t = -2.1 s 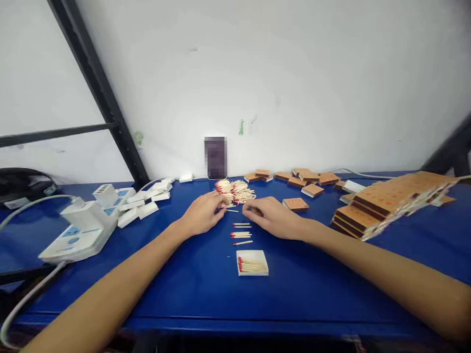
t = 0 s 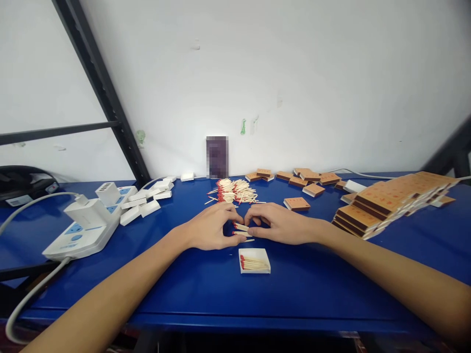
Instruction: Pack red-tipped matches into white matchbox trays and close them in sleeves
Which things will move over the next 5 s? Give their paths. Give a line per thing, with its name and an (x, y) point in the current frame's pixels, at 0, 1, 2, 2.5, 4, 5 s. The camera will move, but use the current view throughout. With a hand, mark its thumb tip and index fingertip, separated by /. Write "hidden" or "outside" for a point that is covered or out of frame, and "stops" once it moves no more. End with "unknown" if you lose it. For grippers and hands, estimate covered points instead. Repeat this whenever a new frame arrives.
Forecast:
small bunch of red-tipped matches: (243, 231) (241, 229) (239, 231) (241, 232) (252, 252) hidden
left hand: (247, 239)/(244, 229) (244, 235)/(242, 231) (245, 234)/(242, 234) (239, 235)/(239, 235) (249, 257)/(243, 260) (232, 248)/(232, 246)
right hand: (248, 230)/(250, 230) (249, 236)/(249, 228) (248, 233)/(249, 232) (251, 236)/(253, 233) (268, 259)/(275, 263) (247, 262)/(248, 259)

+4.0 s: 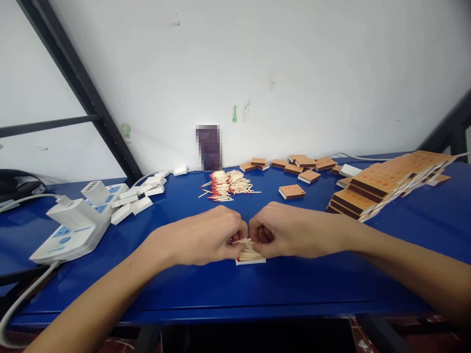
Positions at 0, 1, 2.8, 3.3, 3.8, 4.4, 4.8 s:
small bunch of red-tipped matches: hidden hidden hidden hidden hidden (219, 201) (232, 218)
left hand: (242, 249)/(235, 252) (225, 241)/(226, 239) (247, 248)/(237, 246) (249, 249)/(237, 249) (212, 204)/(215, 200) (202, 192)/(213, 194) (219, 207)/(219, 214)
right hand: (262, 249)/(269, 253) (240, 254)/(241, 250) (265, 346)/(254, 346) (266, 271)/(246, 247) (248, 206)/(246, 206) (223, 201)/(226, 201) (240, 218)/(243, 222)

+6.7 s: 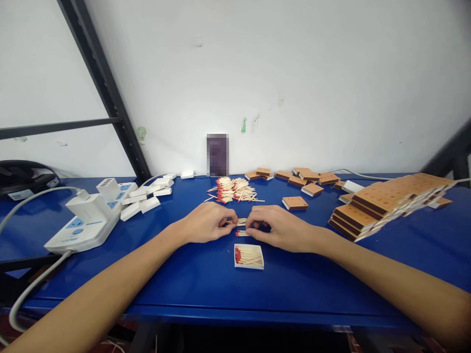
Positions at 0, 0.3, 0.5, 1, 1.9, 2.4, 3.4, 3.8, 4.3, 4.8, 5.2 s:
small bunch of red-tipped matches: (241, 224) (241, 220) (239, 220) (240, 222) (245, 232) (245, 232) (246, 228) (245, 226) (242, 224) (248, 240) (248, 252)
left hand: (230, 226)/(233, 228) (230, 220)/(235, 222) (228, 218)/(221, 224) (226, 219)/(231, 221) (224, 221)/(229, 224) (226, 220)/(229, 222) (245, 232)/(240, 230) (240, 227)/(236, 229) (243, 227)/(235, 230) (246, 246)/(235, 247) (238, 256)/(241, 249)
right hand: (247, 230)/(249, 232) (249, 221)/(245, 223) (247, 221)/(244, 223) (248, 223)/(249, 227) (247, 217)/(247, 220) (249, 222)/(249, 226) (246, 230)/(250, 229) (246, 228)/(250, 228) (248, 226)/(253, 227) (250, 244)/(261, 248) (256, 256)/(264, 257)

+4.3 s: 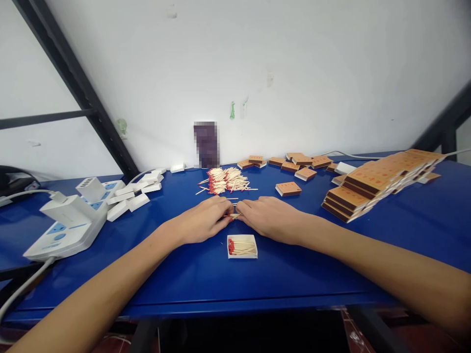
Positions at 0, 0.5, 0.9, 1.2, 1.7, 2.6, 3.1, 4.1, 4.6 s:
small bunch of red-tipped matches: (235, 216) (240, 232) (241, 244) hidden hidden hidden hidden hidden hidden
left hand: (235, 218)/(228, 222) (238, 238)/(227, 240) (230, 249)/(233, 241) (228, 246)/(222, 245) (237, 241)/(230, 238) (217, 206)/(216, 209) (222, 207)/(226, 196) (211, 231)/(208, 228) (211, 230)/(208, 229)
right hand: (241, 217)/(246, 217) (242, 235)/(253, 238) (249, 247)/(257, 247) (251, 246)/(254, 248) (252, 260)/(251, 242) (252, 259)/(243, 250) (243, 250)/(247, 254) (257, 196)/(261, 201) (248, 191)/(248, 194)

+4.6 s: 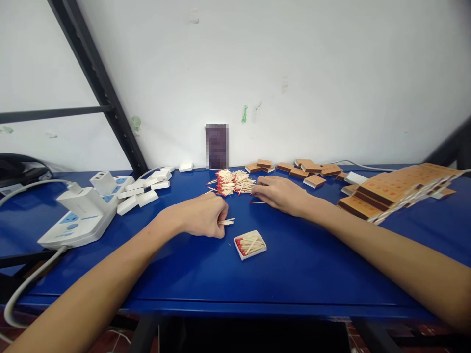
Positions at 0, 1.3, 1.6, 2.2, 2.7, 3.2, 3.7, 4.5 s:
white matchbox tray: (249, 245) (249, 245) (249, 245) (248, 243) (248, 239) (246, 235) (245, 232) (240, 227)
left hand: (219, 230)/(216, 228) (245, 219)/(249, 209) (249, 227)/(246, 224) (224, 227)/(223, 230) (241, 237)/(237, 237) (250, 216)/(240, 222) (248, 222)/(236, 226) (242, 227)/(243, 223)
right hand: (256, 193)/(256, 196) (266, 204)/(269, 206) (257, 244)/(260, 248) (262, 252)/(255, 242) (258, 251)/(263, 231) (257, 250)/(246, 225) (252, 245)/(246, 227) (249, 236)/(250, 228)

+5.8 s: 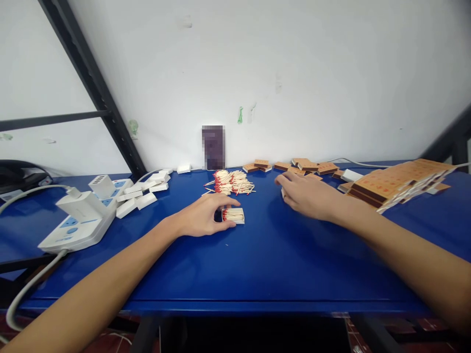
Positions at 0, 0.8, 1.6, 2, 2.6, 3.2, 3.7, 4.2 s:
white matchbox tray: (233, 216) (233, 218) (234, 218) (248, 208) (280, 185) hidden hidden hidden
orange matchbox sleeve: (285, 194) (253, 218) (253, 218) (247, 225) (296, 185) (372, 189) hidden hidden
left hand: (236, 225)/(242, 207) (237, 229)/(236, 220) (239, 215)/(235, 214) (245, 217)/(242, 221) (240, 212)/(241, 215) (242, 215)/(240, 220) (168, 184)/(169, 177) (180, 193)/(185, 183)
right hand: (286, 194)/(278, 188) (255, 226)/(255, 216) (254, 226)/(251, 216) (248, 234)/(244, 222) (307, 197)/(291, 186) (363, 208)/(356, 205) (289, 187)/(292, 186) unknown

